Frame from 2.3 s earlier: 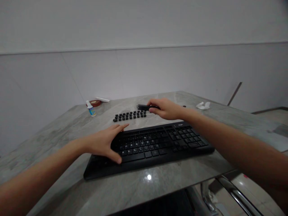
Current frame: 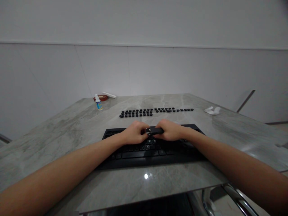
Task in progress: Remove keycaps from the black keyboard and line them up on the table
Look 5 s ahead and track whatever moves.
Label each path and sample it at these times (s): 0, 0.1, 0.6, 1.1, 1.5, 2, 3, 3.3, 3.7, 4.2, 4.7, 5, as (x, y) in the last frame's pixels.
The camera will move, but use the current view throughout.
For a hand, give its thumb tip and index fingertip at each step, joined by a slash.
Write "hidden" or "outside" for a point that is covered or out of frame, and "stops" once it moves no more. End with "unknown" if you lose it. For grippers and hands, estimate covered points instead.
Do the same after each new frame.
black keycap puller tool: (156, 130) (154, 129) (151, 128) (151, 128) (151, 127) (152, 126) (154, 132) (155, 132) (154, 126) (162, 124) (168, 120) (157, 125)
left hand: (149, 134)/(147, 137) (150, 134)/(147, 137) (151, 133)/(146, 134) (151, 134)/(147, 135) (148, 135)/(149, 136) (150, 137)/(154, 139) (151, 139)/(151, 140) (151, 139)/(152, 139) (152, 138)/(154, 140) (153, 138)/(155, 138) (149, 127)/(152, 124) (150, 125)/(148, 122)
right hand: (156, 136)/(163, 137) (156, 136)/(163, 137) (154, 135)/(153, 134) (154, 136)/(153, 134) (155, 136)/(151, 135) (157, 136)/(153, 137) (159, 137)/(158, 139) (159, 138)/(158, 139) (155, 134)/(154, 136) (160, 130)/(157, 132) (164, 123)/(156, 121) (153, 126)/(149, 121)

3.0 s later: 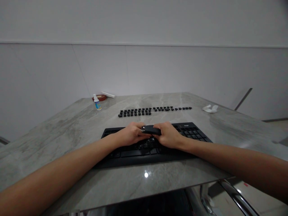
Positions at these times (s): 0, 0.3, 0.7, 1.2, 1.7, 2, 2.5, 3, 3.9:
black keycap puller tool: (152, 130) (153, 131) (152, 124) (161, 122) (165, 119) (155, 124) (155, 102) (154, 110) (152, 111)
left hand: (149, 137)/(149, 138) (149, 137)/(150, 137) (150, 137)/(152, 138) (151, 136)/(154, 136) (147, 125)/(150, 123) (148, 124)/(147, 121) (143, 121)/(140, 110) (138, 119)/(134, 107) (135, 118)/(132, 107)
right hand: (157, 135)/(156, 137) (157, 136)/(157, 137) (154, 132)/(153, 134) (158, 128)/(155, 130) (162, 121)/(155, 119) (151, 124)/(147, 120) (155, 107)/(157, 108) (155, 114)/(156, 113) (151, 114)/(152, 113)

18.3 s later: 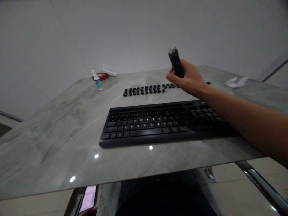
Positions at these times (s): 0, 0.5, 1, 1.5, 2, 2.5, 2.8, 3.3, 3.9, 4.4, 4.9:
black keycap puller tool: (177, 64) (206, 58) (258, 47) (190, 90) (191, 90) (196, 94) (193, 114) (190, 123) (184, 120) (179, 116) (174, 107)

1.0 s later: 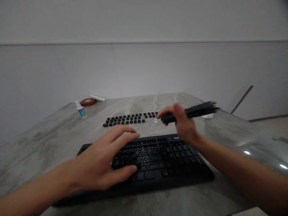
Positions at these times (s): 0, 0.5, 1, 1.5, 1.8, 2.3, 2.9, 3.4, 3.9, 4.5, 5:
black keycap puller tool: (189, 113) (156, 132) (155, 134) (156, 141) (156, 161) (157, 168) (153, 163) (150, 157) (145, 146) (147, 140) (144, 144)
left hand: (135, 168)/(139, 139) (137, 154)/(142, 144) (132, 142)/(132, 142) (130, 143)/(133, 147) (130, 149)/(132, 153) (132, 152)/(133, 156) (134, 152)/(136, 155) (135, 151)/(137, 154) (136, 151)/(135, 154) (138, 159)/(142, 159) (138, 159)/(142, 161)
right hand: (179, 106)/(160, 122) (138, 144)/(141, 143) (133, 139)/(135, 140) (136, 144)/(138, 147) (137, 151)/(144, 153) (141, 158)/(150, 159) (143, 157)/(153, 159) (145, 155)/(153, 158) (144, 152)/(152, 156) (144, 151)/(152, 153) (141, 151)/(150, 157)

